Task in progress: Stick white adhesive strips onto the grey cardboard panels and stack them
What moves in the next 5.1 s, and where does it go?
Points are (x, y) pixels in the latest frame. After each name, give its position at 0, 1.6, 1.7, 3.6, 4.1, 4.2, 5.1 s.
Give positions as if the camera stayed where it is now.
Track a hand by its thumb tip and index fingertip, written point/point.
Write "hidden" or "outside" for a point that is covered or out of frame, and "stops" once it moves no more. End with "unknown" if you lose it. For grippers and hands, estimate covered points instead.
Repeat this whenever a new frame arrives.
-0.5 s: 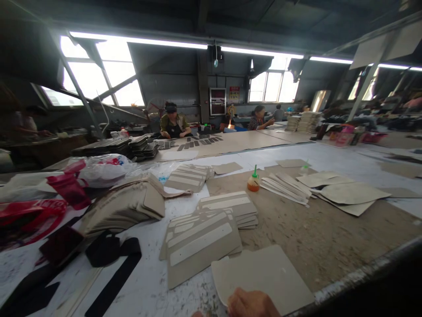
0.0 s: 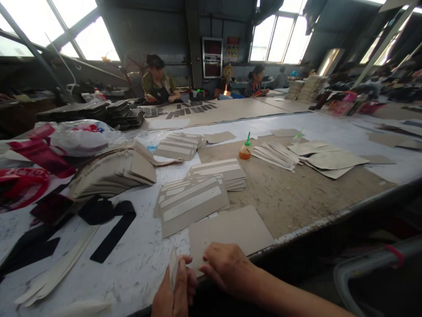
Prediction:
bunch of white adhesive strips: (173, 269) (190, 277) (189, 274) hidden hidden hidden (159, 269)
narrow white adhesive strip: hidden (226, 231) (211, 265) hidden hidden hidden (218, 217)
left hand: (186, 257)/(190, 258) (204, 267)/(216, 280) (206, 263)/(214, 278) unknown
right hand: (202, 266)/(207, 266) (233, 233)/(222, 230) (223, 260)/(211, 253) unknown

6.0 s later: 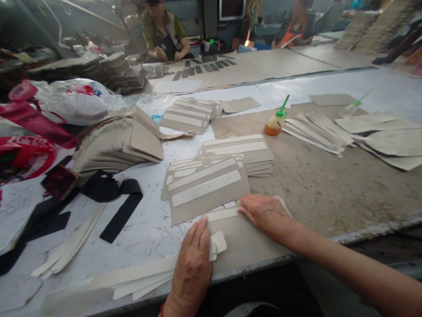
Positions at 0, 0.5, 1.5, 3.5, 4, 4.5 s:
right hand: (240, 209)/(245, 211) (241, 210)/(247, 209) (239, 212)/(245, 211) (274, 199)/(285, 201) (274, 182)/(275, 176) (262, 188)/(257, 180)

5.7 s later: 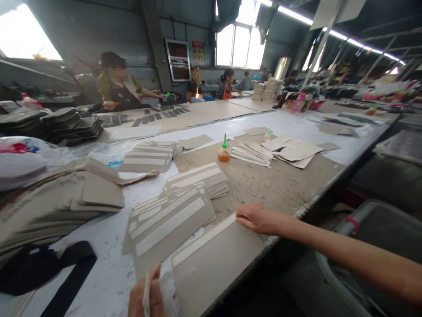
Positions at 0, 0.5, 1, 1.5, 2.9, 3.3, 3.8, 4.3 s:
bunch of white adhesive strips: hidden hidden (145, 288) outside outside outside outside outside
wide white adhesive strip: hidden hidden hidden hidden outside outside outside (173, 305)
right hand: (238, 221)/(241, 225) (244, 182)/(245, 185) (250, 179)/(251, 183) (163, 314)/outside outside outside outside outside

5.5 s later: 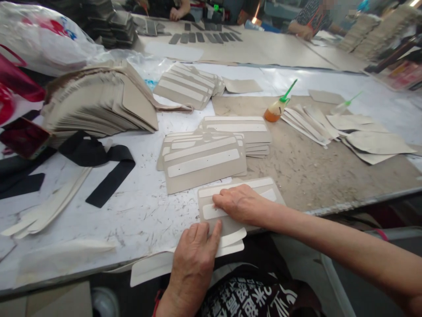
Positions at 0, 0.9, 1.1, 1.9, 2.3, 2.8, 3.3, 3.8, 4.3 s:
wide white adhesive strip: (239, 203) (239, 202) (239, 201) (240, 201) (245, 203) (251, 208) (242, 205) stops
right hand: (221, 205)/(221, 205) (220, 203)/(220, 203) (220, 203)/(219, 204) (219, 205)/(218, 204) (219, 201)/(223, 200) (229, 202)/(230, 204) (219, 205)/(220, 201) stops

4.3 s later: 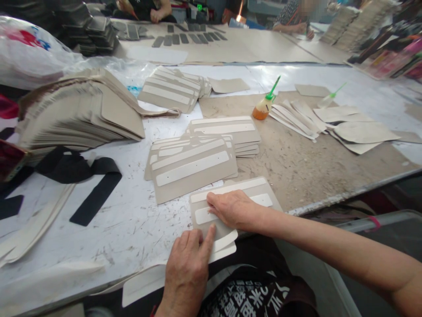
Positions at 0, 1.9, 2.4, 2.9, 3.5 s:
bunch of white adhesive strips: (177, 269) hidden hidden (219, 233) (186, 256)
wide white adhesive strip: (234, 208) (219, 208) (219, 208) (193, 160) (193, 160)
right hand: (210, 209)/(212, 205) (268, 193)/(268, 191) (266, 194)/(267, 190) (236, 185)/(238, 161) (210, 199)/(205, 179)

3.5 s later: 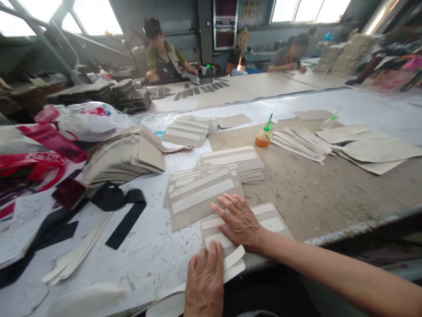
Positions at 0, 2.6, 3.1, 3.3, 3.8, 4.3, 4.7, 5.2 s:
grey cardboard panel: (233, 121) (222, 113) (232, 102) (256, 106) (260, 237) (251, 241) stops
bunch of white adhesive strips: (198, 284) hidden hidden hidden (188, 309) outside outside outside
narrow white adhesive strip: hidden hidden hidden hidden hidden hidden (244, 287) (270, 313)
right hand: (219, 225)/(214, 206) (225, 114)/(226, 115) (259, 63)/(257, 79) (300, 55)/(295, 79) (235, 262)/(229, 263) (201, 276)/(199, 297) (259, 246)/(250, 256) (291, 309)/(273, 279)

